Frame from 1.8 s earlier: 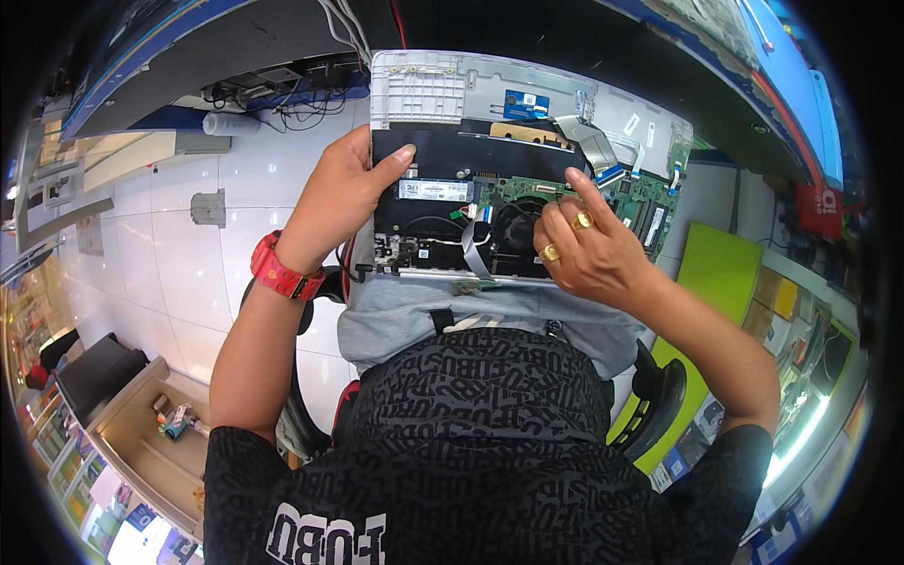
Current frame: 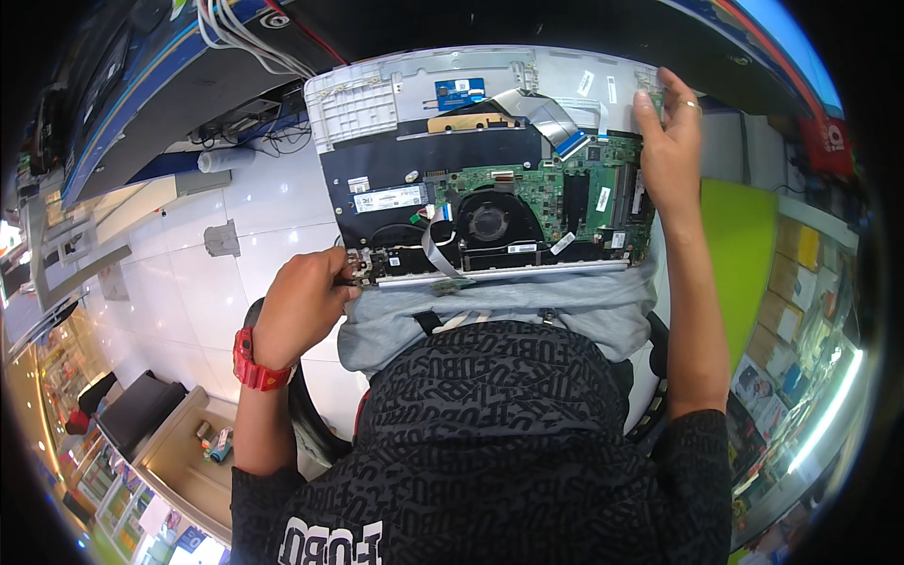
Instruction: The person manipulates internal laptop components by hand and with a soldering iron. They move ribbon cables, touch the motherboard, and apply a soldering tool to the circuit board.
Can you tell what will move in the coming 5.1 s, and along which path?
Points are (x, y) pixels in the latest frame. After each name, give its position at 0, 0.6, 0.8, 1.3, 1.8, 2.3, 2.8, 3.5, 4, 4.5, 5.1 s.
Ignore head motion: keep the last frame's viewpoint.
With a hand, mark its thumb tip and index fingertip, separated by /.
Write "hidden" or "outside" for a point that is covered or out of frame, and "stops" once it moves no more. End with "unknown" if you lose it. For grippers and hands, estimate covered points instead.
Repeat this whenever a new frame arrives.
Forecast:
left hand: (353, 293)/(341, 281) (344, 287)/(341, 276) (332, 284)/(333, 275) (289, 150)/(302, 155) (329, 138)/(341, 151) (332, 138)/(342, 151) (331, 137)/(341, 155) (331, 137)/(341, 157) (331, 137)/(341, 157) (329, 138)/(340, 157) (315, 136)/(325, 157)
right hand: (640, 91)/(658, 70) (640, 91)/(659, 71) (640, 92)/(659, 72) (552, 202)/(560, 188) (523, 203)/(521, 187) (523, 198)/(519, 187) (522, 195)/(521, 185) (520, 192)/(517, 171) (517, 190)/(516, 173) (535, 208)/(511, 183) (660, 197)/(671, 174)

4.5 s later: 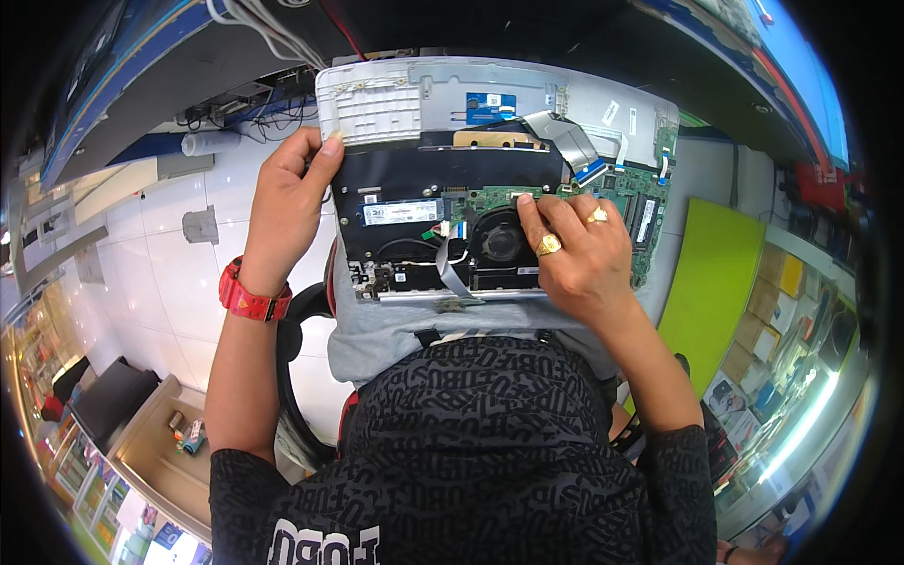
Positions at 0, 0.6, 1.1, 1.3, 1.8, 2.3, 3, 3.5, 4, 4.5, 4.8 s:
opened silver laptop with exposed motherboard: (493, 182) (511, 185) (503, 183) (483, 181) (501, 184) stops
left hand: (336, 139)/(344, 160) (320, 134)/(328, 158) (320, 134)/(326, 155) unknown
right hand: (545, 231)/(526, 205) (663, 227)/(675, 205) (646, 227)/(654, 203) (646, 226)/(654, 202) (643, 222)/(652, 200) (642, 224)/(649, 201) stops

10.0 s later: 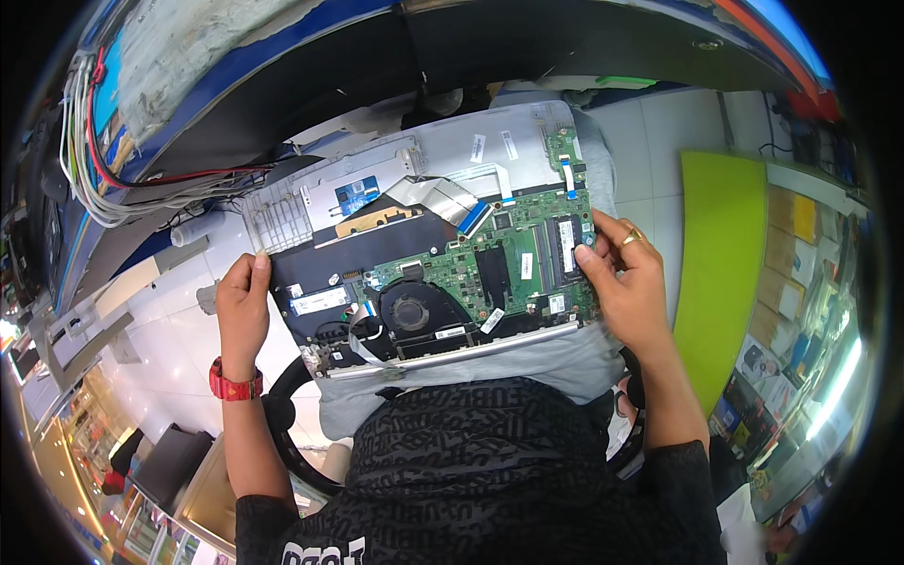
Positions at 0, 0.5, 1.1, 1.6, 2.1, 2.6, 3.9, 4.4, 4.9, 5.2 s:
right hand: (580, 251)/(587, 212) (581, 252)/(588, 212) (580, 252)/(588, 212) (580, 252)/(587, 213) (580, 252)/(587, 214) (579, 251)/(587, 214) (564, 232)/(546, 209) (563, 230)/(546, 208) (560, 214)/(555, 201) (558, 213)/(546, 198)

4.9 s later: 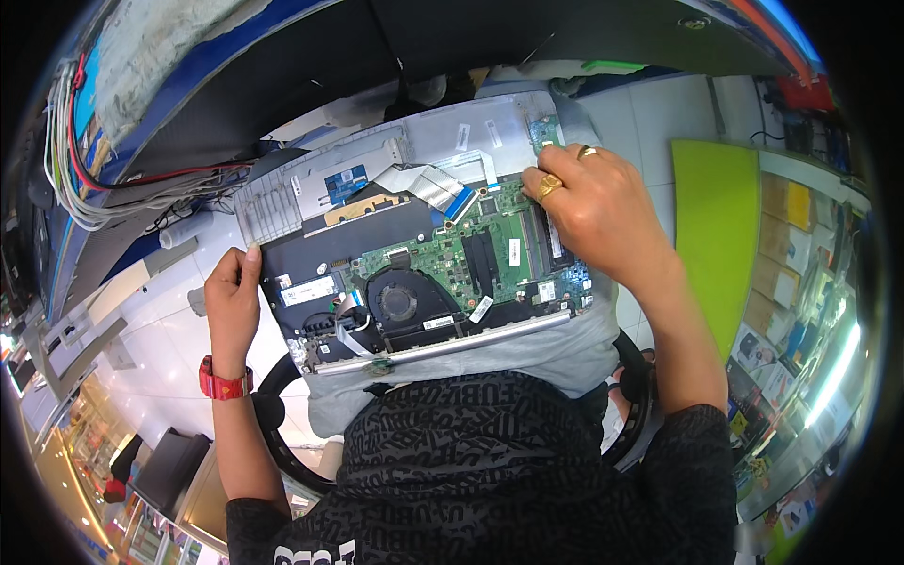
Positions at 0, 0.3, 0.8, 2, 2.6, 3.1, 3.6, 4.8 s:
right hand: (549, 199)/(543, 187) (546, 198)/(534, 183) (564, 218)/(539, 192) (581, 267)/(585, 233) (560, 177)/(568, 172) (575, 175)/(552, 168) (584, 171)/(559, 167) (564, 170)/(557, 163)

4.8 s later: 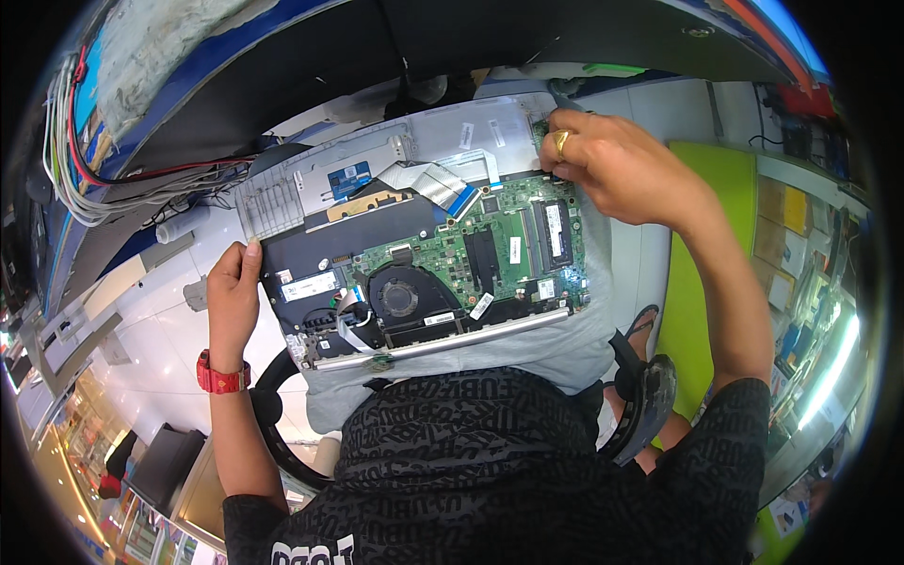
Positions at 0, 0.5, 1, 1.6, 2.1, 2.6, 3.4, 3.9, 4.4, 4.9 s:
right hand: (565, 169)/(558, 163) (566, 173)/(557, 169) (572, 170)/(561, 166) (570, 173)/(560, 166) (573, 172)/(563, 168) (575, 187)/(571, 175) (572, 189)/(571, 176) (574, 189)/(571, 178) (572, 177)/(577, 176) (572, 174)/(579, 177)

